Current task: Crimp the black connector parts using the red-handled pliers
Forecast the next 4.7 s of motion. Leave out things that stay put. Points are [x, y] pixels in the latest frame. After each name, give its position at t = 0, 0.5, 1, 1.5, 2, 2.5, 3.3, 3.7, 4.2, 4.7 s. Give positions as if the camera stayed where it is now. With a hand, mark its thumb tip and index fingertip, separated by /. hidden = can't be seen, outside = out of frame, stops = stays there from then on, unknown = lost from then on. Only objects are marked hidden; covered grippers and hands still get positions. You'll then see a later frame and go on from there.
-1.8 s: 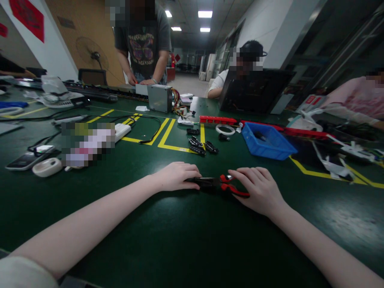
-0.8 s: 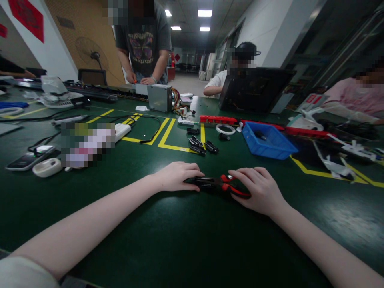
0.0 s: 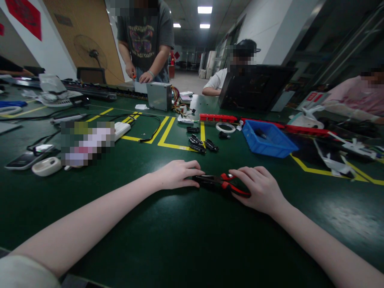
left hand: [198, 186]/[205, 175] [198, 187]/[205, 174] [198, 185]/[205, 175] [199, 183]/[205, 175] [199, 181]/[205, 175] [197, 178]/[202, 176] [196, 179]/[198, 178] [196, 177]/[200, 177] [201, 181]/[202, 178] [200, 176]/[202, 175]

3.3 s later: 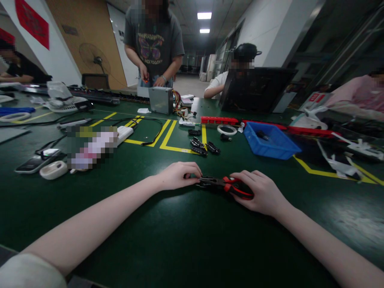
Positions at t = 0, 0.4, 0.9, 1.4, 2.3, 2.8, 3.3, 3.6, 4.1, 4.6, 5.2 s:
left hand: [198, 182]/[200, 181] [198, 180]/[202, 180] [203, 184]/[204, 181] [202, 179]/[204, 178] [204, 187]/[204, 180] [202, 188]/[200, 179] [202, 186]/[201, 178] [202, 184]/[204, 176] [201, 182]/[209, 172] [201, 183]/[209, 175] [200, 184]/[208, 177]

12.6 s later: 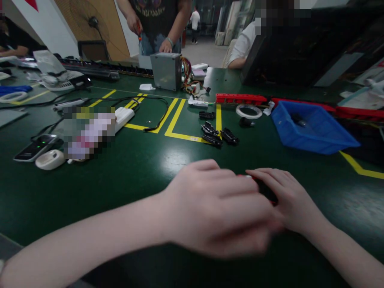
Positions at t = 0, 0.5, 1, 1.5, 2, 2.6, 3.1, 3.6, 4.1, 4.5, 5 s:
red-handled pliers: [247, 178] [242, 185] [243, 185] [242, 185] [241, 183] [329, 151] [240, 152] [232, 162] stops
black connector part: [213, 177] [211, 177] [215, 180] [216, 181] [213, 177] [214, 176] [212, 172] [209, 166] stops
left hand: [258, 219]/[250, 216] [212, 178]/[214, 174] [211, 178]/[213, 179] [213, 177]/[212, 178] [213, 185]/[214, 177] [211, 185]/[215, 178] [211, 182]/[211, 173] [209, 178]/[211, 163] [210, 178]/[215, 163] [211, 176]/[216, 166] [210, 174]/[216, 165]
right hand: [248, 194]/[245, 171] [248, 196]/[244, 171] [248, 196]/[243, 172] [247, 195]/[242, 172] [247, 194]/[242, 166] [299, 161]/[312, 140] [225, 156]/[238, 157] [223, 167]/[234, 162] [226, 163]/[231, 162] [227, 161]/[231, 163] [228, 159]/[233, 162]

